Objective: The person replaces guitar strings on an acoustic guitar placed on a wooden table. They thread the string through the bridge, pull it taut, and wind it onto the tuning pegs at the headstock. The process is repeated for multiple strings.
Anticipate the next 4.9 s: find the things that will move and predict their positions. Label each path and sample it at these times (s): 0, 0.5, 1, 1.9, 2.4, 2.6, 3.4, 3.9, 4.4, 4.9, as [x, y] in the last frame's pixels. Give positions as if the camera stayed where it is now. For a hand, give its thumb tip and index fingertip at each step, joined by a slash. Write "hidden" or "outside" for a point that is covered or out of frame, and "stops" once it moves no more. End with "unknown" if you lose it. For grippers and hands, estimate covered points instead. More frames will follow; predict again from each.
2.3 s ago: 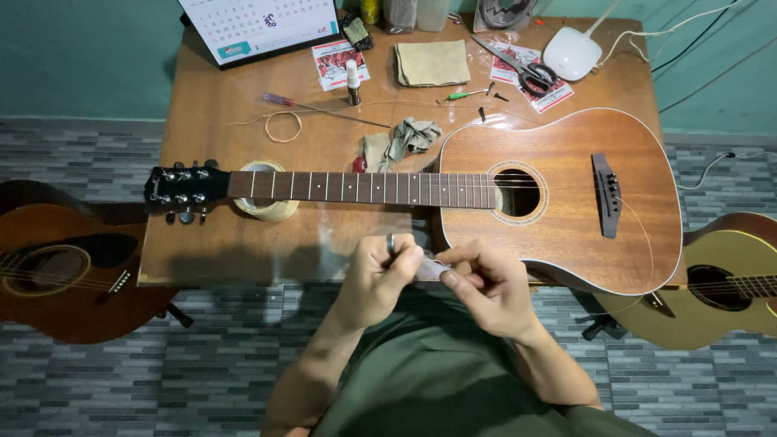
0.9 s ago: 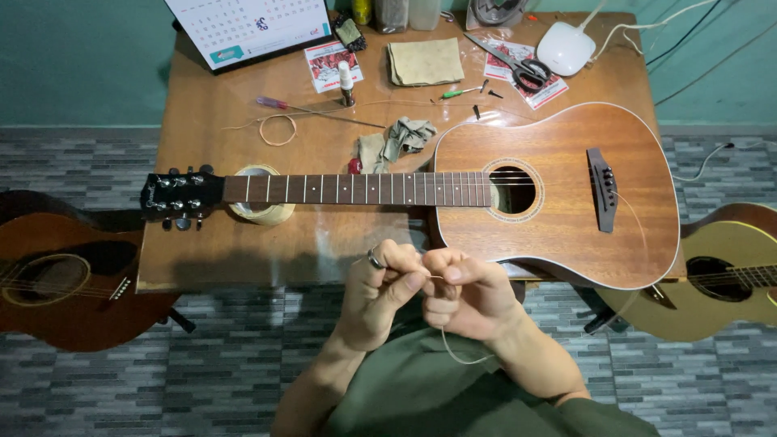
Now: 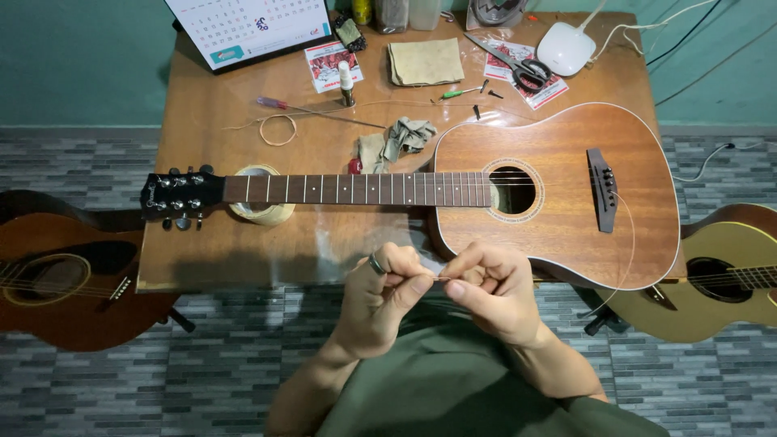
thin bronze guitar string: [595, 310] [614, 307] [498, 340] [596, 302] [594, 300] [600, 300] [609, 299] [614, 297] [611, 305] [574, 274]
left hand: [430, 272]/[428, 283] [427, 264]/[427, 274] [427, 256]/[427, 264] [422, 296]/[411, 304] [445, 284]/[433, 252] [439, 270]/[434, 269] [452, 286]/[438, 289] [444, 286]/[426, 291] [438, 261]/[432, 263] [438, 266]/[426, 269]
right hand: [445, 284]/[442, 272] [457, 280]/[453, 260] [452, 275]/[450, 269] [445, 302]/[439, 309] [456, 279]/[453, 272] [450, 275]/[456, 255] [462, 287]/[454, 278] [474, 292]/[472, 294] [475, 272]/[475, 263] [466, 272]/[462, 263]

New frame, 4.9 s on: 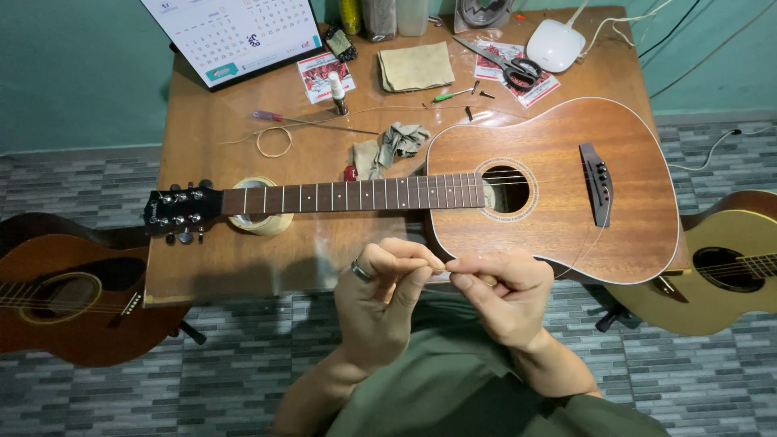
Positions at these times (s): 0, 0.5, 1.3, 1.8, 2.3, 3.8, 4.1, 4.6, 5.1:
thin bronze guitar string: [559, 274] [469, 301] [546, 276] [427, 265] [354, 239] [390, 145] [333, 148] stops
black bridge pin: hidden hidden hidden hidden hidden [606, 174] [608, 174] [610, 173] [516, 99]
left hand: [423, 273]/[412, 277] [427, 252]/[427, 262] [426, 247]/[430, 254] [379, 239]/[402, 237] [126, 270]/[133, 281] [229, 143]/[219, 131] [390, 186]/[390, 176] [437, 186]/[438, 182] [438, 184]/[437, 182]
right hand: [456, 276]/[452, 268] [465, 275]/[454, 264] [464, 278]/[455, 266] [453, 270]/[443, 257] [668, 153]/[642, 161] [633, 118]/[638, 131] [607, 174]/[613, 168] [613, 172]/[614, 175] [514, 103]/[518, 98]

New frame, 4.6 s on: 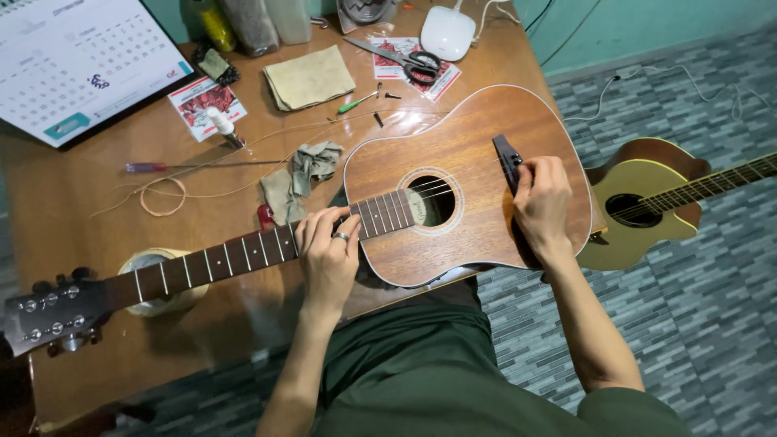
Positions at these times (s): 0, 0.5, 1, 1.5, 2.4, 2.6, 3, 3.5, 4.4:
thin bronze guitar string: hidden hidden hidden [293, 243] [260, 371] [230, 417] [108, 379] [16, 334] [26, 290]
black bridge pin: [522, 166] [419, 105] [384, 118] stops
left hand: [358, 223]/[357, 218] [358, 221]/[356, 219] [357, 220]/[354, 215] [326, 232]/[331, 224] [1, 364]/[3, 361] outside/[5, 354] [4, 344]/outside outside [29, 303]/[35, 300]
right hand: [524, 166]/[525, 169] [418, 109]/[421, 103] [387, 97]/[402, 94] [414, 220]/[405, 203] [413, 329]/[396, 337] [392, 374]/[403, 360] [92, 401]/[120, 386] [12, 313]/[27, 296] [24, 273]/[32, 274]

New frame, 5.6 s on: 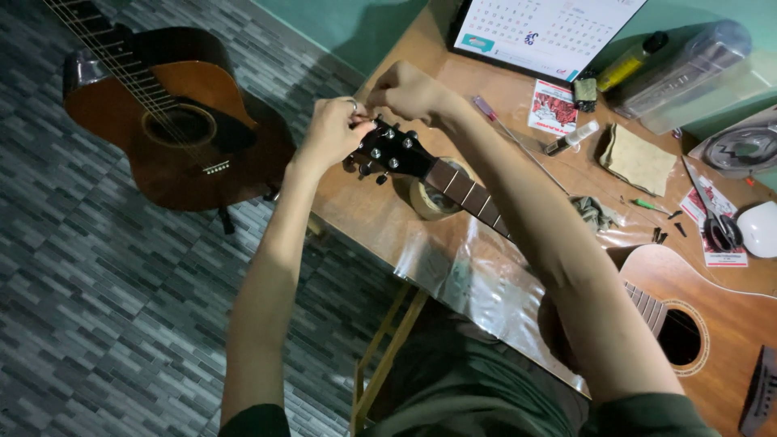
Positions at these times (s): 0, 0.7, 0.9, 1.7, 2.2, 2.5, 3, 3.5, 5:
thin bronze guitar string: [369, 114] [370, 106] [362, 109] [361, 121] [369, 117] [369, 114] [387, 130] [388, 117] [384, 115]
left hand: [372, 123]/[357, 133] [368, 111]/[368, 109] [360, 114]/[357, 112] [354, 120]/[350, 122] [368, 126]/[365, 107] [350, 130]/[357, 110] [385, 141]/[378, 142] [370, 134]/[373, 108] [376, 112]/[373, 117]
right hand: [369, 103]/[374, 116] [381, 99]/[394, 103] [363, 102]/[356, 104] [371, 115]/[379, 118] [374, 117]/[374, 118] [383, 117]/[383, 120] [391, 118]/[393, 121] [396, 116]/[395, 117] [393, 120]/[388, 122]

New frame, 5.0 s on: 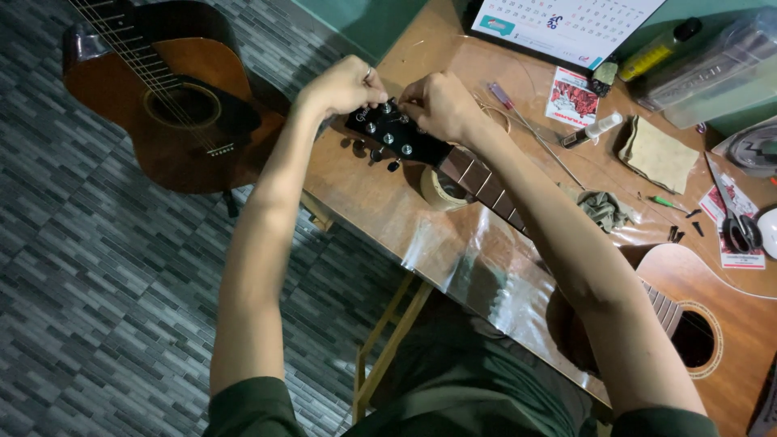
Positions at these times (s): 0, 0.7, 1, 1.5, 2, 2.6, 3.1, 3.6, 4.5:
thin bronze guitar string: [393, 102] [389, 95] [388, 96] [381, 108] [515, 96] outside outside outside outside
left hand: [385, 98]/[382, 104] [382, 100]/[383, 87] [375, 98]/[383, 88] [376, 96]/[386, 89] [486, 139]/[483, 105] outside outside outside outside
right hand: [402, 108]/[398, 109] [390, 93]/[389, 103] [394, 92]/[391, 99] [381, 111]/[378, 117] [541, 89]/[532, 84] outside outside outside outside

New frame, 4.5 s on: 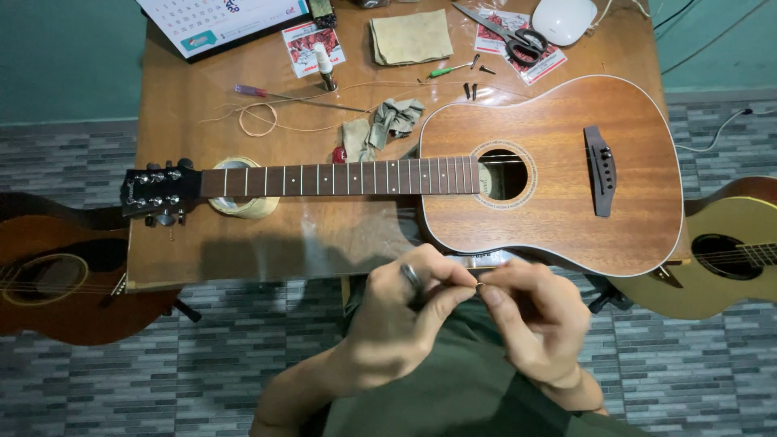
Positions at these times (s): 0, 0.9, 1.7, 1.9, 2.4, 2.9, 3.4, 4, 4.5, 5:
thin bronze guitar string: [478, 285] [464, 276] [459, 279] [458, 275] [464, 260] [466, 257] [463, 250] [458, 271] [460, 287] [458, 293]
left hand: [469, 285]/[468, 290] [463, 285]/[454, 275] [460, 281]/[456, 285] [456, 280]/[454, 284] [454, 263]/[467, 265] [463, 271]/[465, 268] [454, 261]/[467, 250] [447, 278]/[459, 265] [462, 291]/[464, 287] [453, 290]/[432, 301]
right hand: [488, 289]/[488, 284] [478, 277]/[476, 290] [460, 280]/[471, 285] [459, 277]/[479, 288] [467, 268]/[459, 263] [465, 262]/[461, 268] [460, 251]/[459, 255] [471, 270]/[460, 275] [466, 277]/[457, 282] [459, 301]/[455, 295]

